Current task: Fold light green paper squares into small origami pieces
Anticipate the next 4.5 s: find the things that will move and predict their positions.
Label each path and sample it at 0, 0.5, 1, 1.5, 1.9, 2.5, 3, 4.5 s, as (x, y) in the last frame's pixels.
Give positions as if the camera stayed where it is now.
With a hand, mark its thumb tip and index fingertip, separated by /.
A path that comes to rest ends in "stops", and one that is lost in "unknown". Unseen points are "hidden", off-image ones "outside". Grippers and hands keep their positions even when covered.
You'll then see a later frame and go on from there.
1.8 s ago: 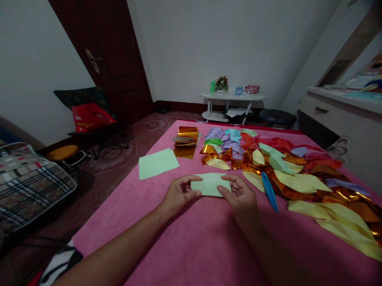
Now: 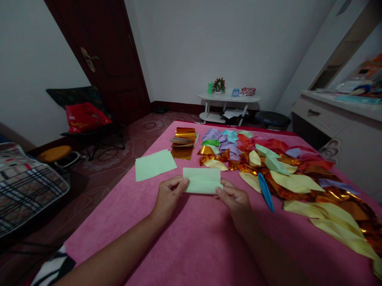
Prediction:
light green origami paper: (202, 180) (204, 182) (206, 183) (208, 183) (208, 184) stops
left hand: (189, 181)/(191, 189) (193, 184)/(193, 191) (194, 185)/(194, 192) (194, 186)/(194, 189) (195, 188)/(195, 192) (195, 189)/(193, 193) (194, 188)/(192, 192) (196, 193)/(192, 197)
right hand: (217, 188)/(215, 200) (218, 188)/(224, 195) (220, 187)/(223, 193) (221, 186)/(226, 193) (222, 186)/(226, 193) stops

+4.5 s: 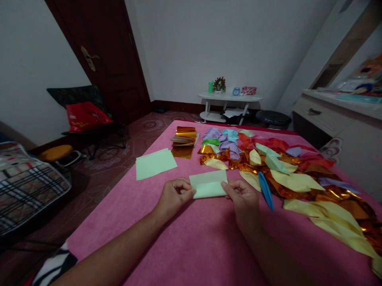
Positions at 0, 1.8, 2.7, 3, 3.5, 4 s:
light green origami paper: (209, 184) (205, 189) (204, 188) (202, 192) (199, 189) (199, 192)
right hand: (223, 182)/(228, 190) (215, 194)/(213, 196) (215, 202)/(209, 196) (209, 202)/(206, 205) (208, 207)/(203, 212) (211, 206)/(201, 207)

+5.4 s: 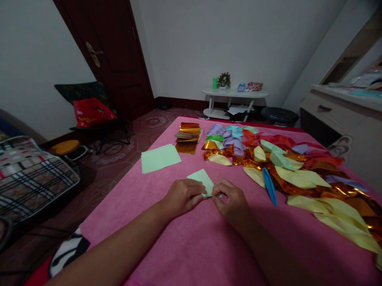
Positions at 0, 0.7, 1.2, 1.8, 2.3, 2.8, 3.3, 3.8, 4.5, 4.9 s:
light green origami paper: (202, 183) (203, 182) (203, 181) (204, 181) (203, 181) (203, 181) (206, 185) (206, 187) (205, 192) (205, 193)
left hand: (205, 197)/(209, 194) (206, 196)/(208, 195) (207, 195)/(207, 197) (194, 193)/(206, 194) (200, 195)/(206, 193) (203, 196)/(205, 193) (201, 200)/(208, 195) (203, 200)/(206, 199) (201, 206)/(202, 209) (202, 214)/(207, 210)
right hand: (217, 196)/(215, 199) (212, 197)/(212, 201) (212, 197)/(212, 203) (212, 197)/(213, 202) (213, 199)/(212, 200) (210, 200)/(210, 197) (215, 203)/(210, 199) (215, 203)/(212, 207) (221, 212)/(216, 210) (222, 214)/(214, 213)

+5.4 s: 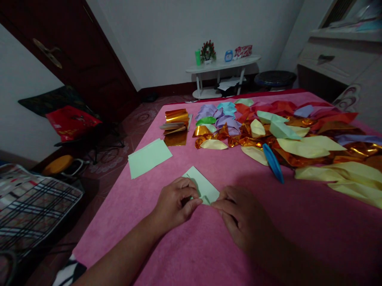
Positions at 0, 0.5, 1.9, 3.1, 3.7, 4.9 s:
light green origami paper: (202, 185) (202, 185) (206, 176) (204, 174) stops
left hand: (201, 201)/(201, 202) (199, 201)/(196, 204) (203, 194)/(206, 193) (201, 192)/(207, 192) (200, 192)/(208, 189) (200, 181)/(201, 185)
right hand: (224, 208)/(213, 211) (221, 206)/(214, 211) (223, 188)/(213, 188) (213, 183)/(209, 186) (214, 181)/(212, 186) (213, 186)/(203, 181)

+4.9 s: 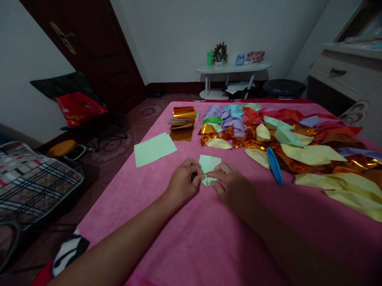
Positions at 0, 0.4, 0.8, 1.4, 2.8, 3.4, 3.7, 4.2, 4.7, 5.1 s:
left hand: (202, 176)/(203, 179) (203, 176)/(202, 178) (203, 177)/(202, 177) (204, 179)/(205, 176) (205, 183)/(209, 186) (205, 191)/(213, 187) (206, 191)/(212, 188) (207, 191)/(212, 190) (208, 192)/(212, 190) (212, 184)/(208, 188)
right hand: (214, 182)/(206, 177) (216, 183)/(214, 184) (214, 184)/(205, 187) (214, 186)/(204, 187) (213, 179)/(214, 181) (213, 178)/(215, 181) (214, 178)/(215, 181) (213, 178)/(215, 180) (223, 171)/(217, 170) (212, 159)/(212, 158)

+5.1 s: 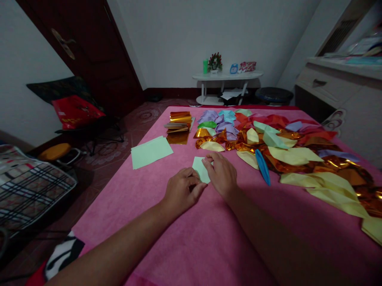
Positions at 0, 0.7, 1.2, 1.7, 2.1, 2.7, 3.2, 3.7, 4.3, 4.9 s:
light green origami paper: (202, 169) (201, 171) (206, 169) (207, 165) (210, 175) (209, 178) (209, 177) (207, 178) (208, 188) (198, 194)
left hand: (205, 184)/(202, 188) (202, 186)/(193, 170) (204, 185)/(195, 175) (196, 166)/(196, 169) (202, 172)/(203, 176) (199, 172)/(200, 177) (198, 173)/(199, 178) (196, 171)/(198, 178) (198, 172)/(194, 180) (188, 176)/(187, 179)
right hand: (206, 160)/(206, 159) (204, 163)/(207, 160) (209, 159)/(212, 161) (215, 160)/(220, 156) (204, 165)/(204, 166) (206, 166)/(206, 169) (209, 165)/(206, 167) (205, 166)/(207, 171) (207, 167)/(209, 176) (218, 199)/(202, 189)

